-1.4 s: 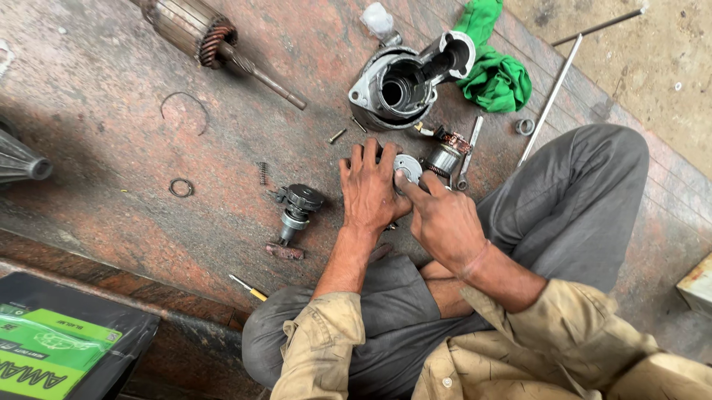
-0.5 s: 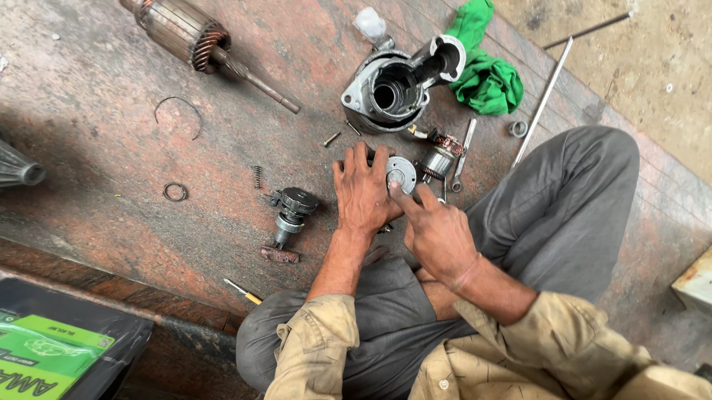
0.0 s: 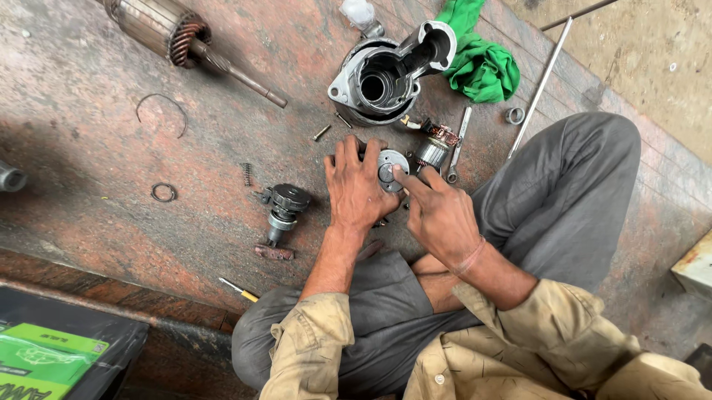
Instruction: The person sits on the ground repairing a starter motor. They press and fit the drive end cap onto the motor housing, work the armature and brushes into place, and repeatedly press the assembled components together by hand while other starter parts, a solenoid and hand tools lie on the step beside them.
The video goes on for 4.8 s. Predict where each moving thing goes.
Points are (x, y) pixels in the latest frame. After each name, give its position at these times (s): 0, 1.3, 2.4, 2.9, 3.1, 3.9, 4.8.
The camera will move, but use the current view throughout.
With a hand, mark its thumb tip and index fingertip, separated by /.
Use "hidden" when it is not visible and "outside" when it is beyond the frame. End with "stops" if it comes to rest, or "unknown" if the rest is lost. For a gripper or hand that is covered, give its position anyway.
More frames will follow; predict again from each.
round silver end cap: (390, 171) (375, 174) (367, 176) (364, 148) (364, 148) (408, 159) (401, 169)
black cylindrical motor housing: hidden hidden hidden hidden hidden (405, 186) (405, 211)
left hand: (401, 181)/(382, 148) (389, 180)/(369, 150) (377, 183)/(361, 148) (384, 182)/(390, 151) (385, 187)/(371, 183) (410, 200)/(384, 155) (401, 218)/(404, 199)
right hand: (415, 200)/(399, 175) (412, 194)/(392, 169) (408, 204)/(381, 183) (484, 147)/(477, 122) (483, 131)/(475, 103) (432, 215)/(417, 155) (419, 209)/(390, 169)

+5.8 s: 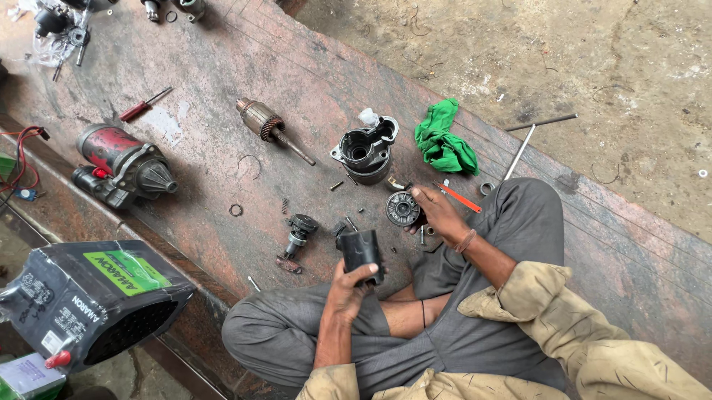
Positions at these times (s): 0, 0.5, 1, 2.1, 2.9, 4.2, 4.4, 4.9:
round silver end cap: (403, 208) (426, 206) (441, 180) (429, 171) (454, 212) (428, 251) (454, 233) (441, 249)
black cylindrical motor housing: (362, 257) (364, 240) (373, 201) stops
small armature with copper brush holder: (412, 202) (412, 202) (412, 202) (404, 220) (398, 247) (401, 257) (410, 259) (411, 257)
left hand: (375, 268)/(373, 252) (387, 251)/(349, 233) (388, 214)/(352, 196) (415, 235)/(407, 215) (414, 254)/(390, 230) (432, 260)/(396, 220) (434, 259)/(400, 221) (437, 263)/(400, 228)
right hand: (407, 183)/(394, 198) (416, 196)/(422, 186) (442, 161)/(435, 167) (449, 157)/(429, 153) (492, 217)/(451, 211) (432, 283)/(430, 229) (452, 269)/(456, 216) (432, 272)/(444, 230)

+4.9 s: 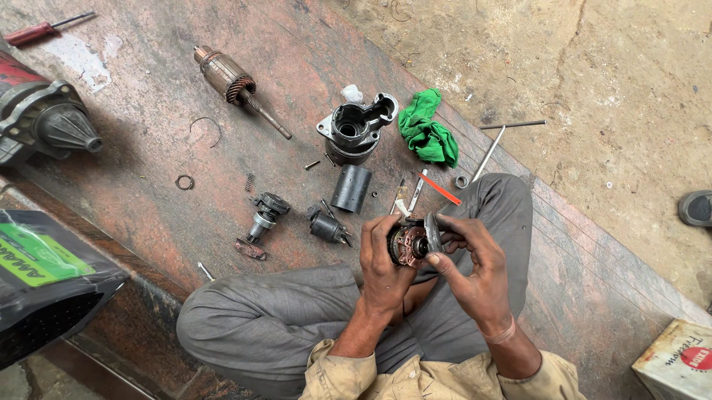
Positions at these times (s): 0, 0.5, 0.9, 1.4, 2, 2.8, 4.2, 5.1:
round silver end cap: (432, 237) (421, 249) (426, 256) (419, 273) (420, 268) (409, 246) (401, 275) (447, 282)
small armature with copper brush holder: (407, 243) (399, 252) (399, 260) (398, 270) (398, 267) (399, 267) (411, 302) (456, 308)
left hand: (427, 251)/(395, 215) (419, 247)/(394, 232) (414, 246)/(391, 239) (414, 257)/(393, 251) (415, 256)/(395, 250) (426, 277)/(392, 220) (420, 315)/(405, 266) (466, 316)/(424, 269)
right hand: (425, 259)/(439, 218) (417, 284)/(434, 241) (416, 283)/(449, 240) (404, 309)/(440, 255) (407, 304)/(429, 260) (442, 267)/(421, 244) (428, 294)/(408, 274) (511, 293)/(449, 283)

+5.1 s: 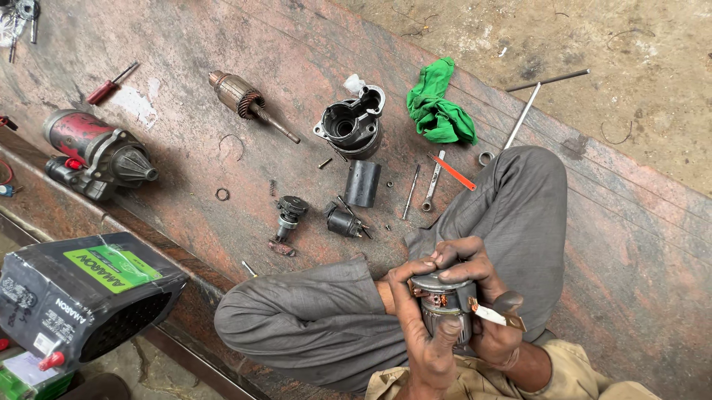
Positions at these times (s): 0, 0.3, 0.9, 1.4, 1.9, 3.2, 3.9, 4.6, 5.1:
round silver end cap: (441, 282) (437, 286) (443, 281) (442, 280) (431, 278) (432, 281) (425, 311) (429, 351) (441, 395)
small armature with copper brush holder: (444, 312) (437, 314) (441, 312) (440, 313) (427, 307) (429, 312) (425, 345) hidden hidden
left hand: (451, 322)/(424, 266) (457, 321)/(430, 260) (476, 338)/(432, 280) (460, 344)/(429, 288) (437, 328)/(408, 280) (458, 330)/(421, 292) (402, 345)/(429, 291) (425, 394)/(436, 324) outside/(450, 364)
right hand: (510, 296)/(445, 282) (520, 308)/(441, 293) (536, 287)/(461, 286) (533, 317)/(463, 282) (514, 323)/(446, 282) (490, 310)/(454, 288) (473, 360)/(448, 324) outside/(452, 375) outside

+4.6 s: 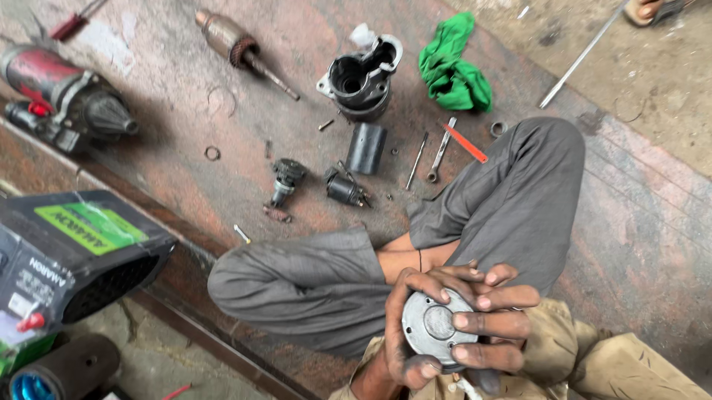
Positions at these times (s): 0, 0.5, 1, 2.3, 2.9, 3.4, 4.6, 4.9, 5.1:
round silver end cap: (438, 324) (448, 367) (443, 362) (442, 363) (357, 257) (366, 280) (390, 274) stops
small dark screw: hidden (384, 195) (384, 195) (384, 195) hidden hidden (392, 274) (395, 274) (397, 269)
left hand: (435, 367)/(446, 298) outside/(459, 337) outside/(453, 325) outside/(438, 326) (381, 276)/(347, 234) (389, 302)/(360, 256) (415, 287)/(382, 254) stops
right hand: (468, 376)/(459, 348) (491, 392)/(484, 386) (471, 397)/(481, 379) (477, 387)/(472, 373) (391, 198)/(386, 182) (390, 203)/(391, 192) (414, 282)/(413, 266) (416, 281)/(412, 265) (417, 276)/(413, 263)

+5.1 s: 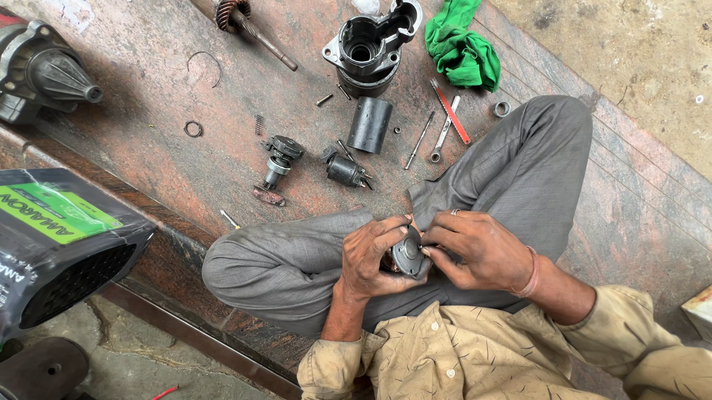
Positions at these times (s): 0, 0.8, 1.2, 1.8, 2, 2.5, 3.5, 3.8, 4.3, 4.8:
round silver end cap: (408, 251) (407, 249) (410, 249) (412, 247) (413, 246) (413, 246) (415, 246) (414, 247) (413, 247) (399, 276)
left hand: (431, 268)/(404, 232) (429, 267)/(402, 228) (425, 268)/(405, 230) (426, 265)/(406, 228) (427, 265)/(407, 228) (428, 266)/(409, 229) (426, 266)/(409, 228) (428, 265)/(409, 228) (428, 265)/(408, 228) (425, 295)/(390, 257)
right hand: (432, 256)/(427, 243) (428, 252)/(422, 239) (429, 251)/(426, 237) (424, 241)/(428, 236) (430, 248)/(427, 232) (426, 243)/(428, 228) (423, 239)/(427, 233) (428, 245)/(428, 234) (425, 247)/(429, 236) (418, 278)/(422, 264)

